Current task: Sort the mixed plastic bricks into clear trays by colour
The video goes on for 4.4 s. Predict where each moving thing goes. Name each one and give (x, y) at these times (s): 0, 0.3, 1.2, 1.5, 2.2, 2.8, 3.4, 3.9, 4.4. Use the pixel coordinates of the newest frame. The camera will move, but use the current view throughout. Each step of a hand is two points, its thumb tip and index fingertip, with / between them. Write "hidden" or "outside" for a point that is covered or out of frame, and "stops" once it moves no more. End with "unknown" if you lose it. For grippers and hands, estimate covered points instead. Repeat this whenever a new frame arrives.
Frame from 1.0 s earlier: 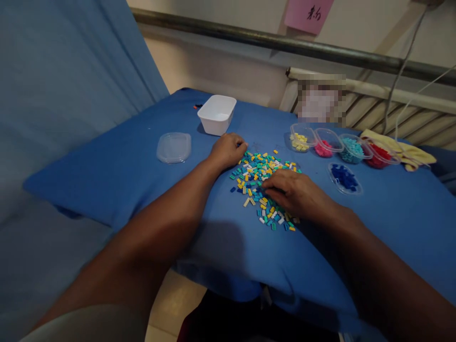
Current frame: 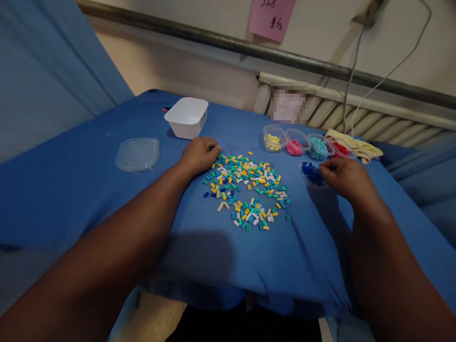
right hand: (322, 168)/(320, 171) (297, 168)/(293, 165) (232, 182)/(223, 185) (238, 187)/(226, 190) (251, 192)/(248, 197) unknown

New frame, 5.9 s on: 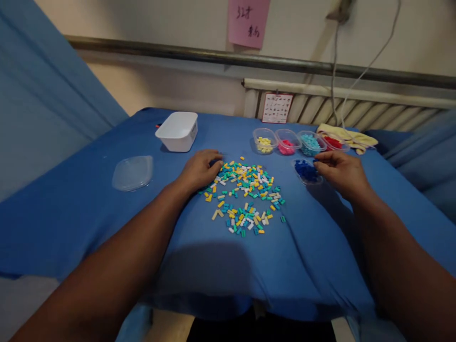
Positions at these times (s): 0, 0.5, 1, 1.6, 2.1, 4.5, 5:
shallow clear tray of dark blue bricks: (307, 171) (308, 169) (306, 170) (321, 167) (346, 167) hidden hidden
shallow clear plastic tray: (133, 173) (133, 173) (133, 173) (133, 173) (133, 173) (136, 182) (127, 182)
left hand: (223, 163)/(226, 160) (254, 195)/(257, 176) (262, 216)/(265, 189) (253, 192)/(257, 176) (231, 169)/(228, 159) (139, 179)/(120, 178) (127, 183)/(104, 168)
right hand: (313, 163)/(314, 159) (314, 162)/(311, 158) (303, 170)/(311, 160) (314, 174)/(328, 171) (327, 167)/(341, 163) unknown

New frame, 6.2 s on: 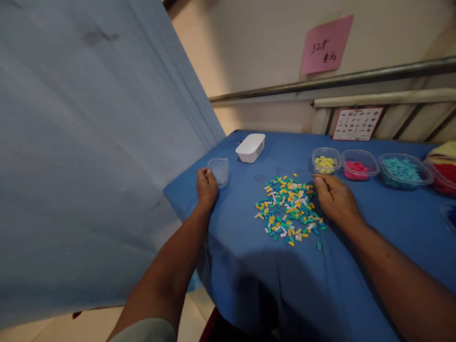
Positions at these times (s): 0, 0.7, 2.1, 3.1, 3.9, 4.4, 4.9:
shallow clear plastic tray: (218, 172) (355, 205) (335, 193) (337, 192) (337, 192) (334, 192) (338, 196)
pile of mixed plastic bricks: (290, 208) (290, 208) (290, 208) (274, 204) (276, 200) stops
left hand: (208, 171)/(209, 170) (293, 248)/(307, 225) (284, 169)/(292, 168) (281, 188)/(289, 179) (267, 184)/(276, 175) (267, 151)/(272, 159) (274, 156)/(277, 164)
right hand: (317, 180)/(310, 177) (369, 228)/(369, 231) (332, 209)/(328, 208) (258, 200)/(275, 181) (281, 200)/(287, 182) (330, 196)/(340, 189) unknown

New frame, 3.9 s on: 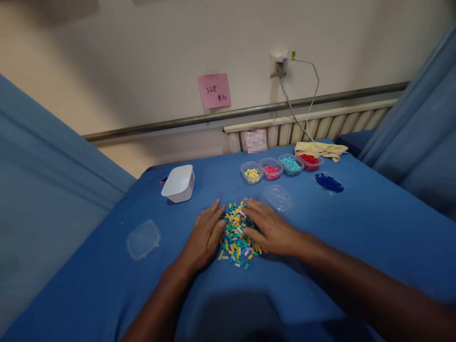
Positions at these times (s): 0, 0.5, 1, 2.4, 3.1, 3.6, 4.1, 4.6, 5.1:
left hand: (224, 222)/(227, 207) (208, 188)/(215, 192) (217, 189)/(222, 196) (222, 193)/(225, 202) stops
right hand: (245, 230)/(240, 209) (274, 203)/(276, 194) unknown

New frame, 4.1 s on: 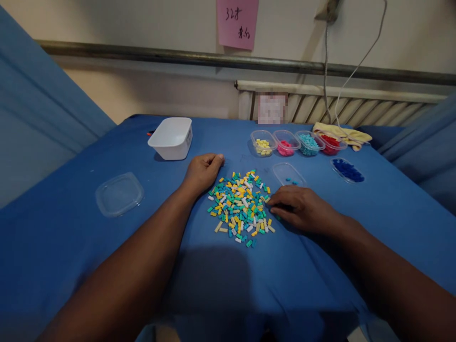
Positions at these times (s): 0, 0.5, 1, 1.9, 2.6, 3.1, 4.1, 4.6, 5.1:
right hand: (274, 209)/(268, 209) (262, 217)/(256, 222) (285, 190)/(279, 187) (277, 193)/(268, 191) (271, 197)/(262, 193) (267, 200)/(261, 200) (257, 197)/(246, 195) (259, 201)/(251, 200) (261, 205)/(254, 203)

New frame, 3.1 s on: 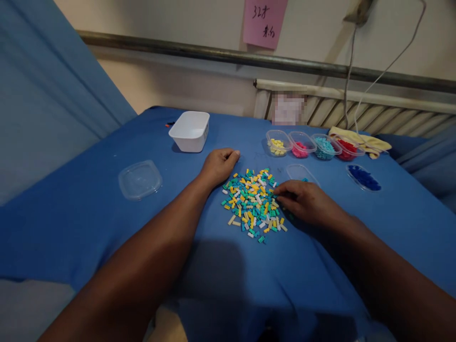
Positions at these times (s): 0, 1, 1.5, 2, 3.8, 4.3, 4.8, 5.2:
right hand: (278, 198)/(272, 197) (269, 194)/(258, 190) (271, 197)/(263, 196) (272, 201)/(265, 199) (276, 196)/(274, 193) (300, 174)/(303, 175) (280, 182)/(276, 178) (278, 186)/(270, 179)

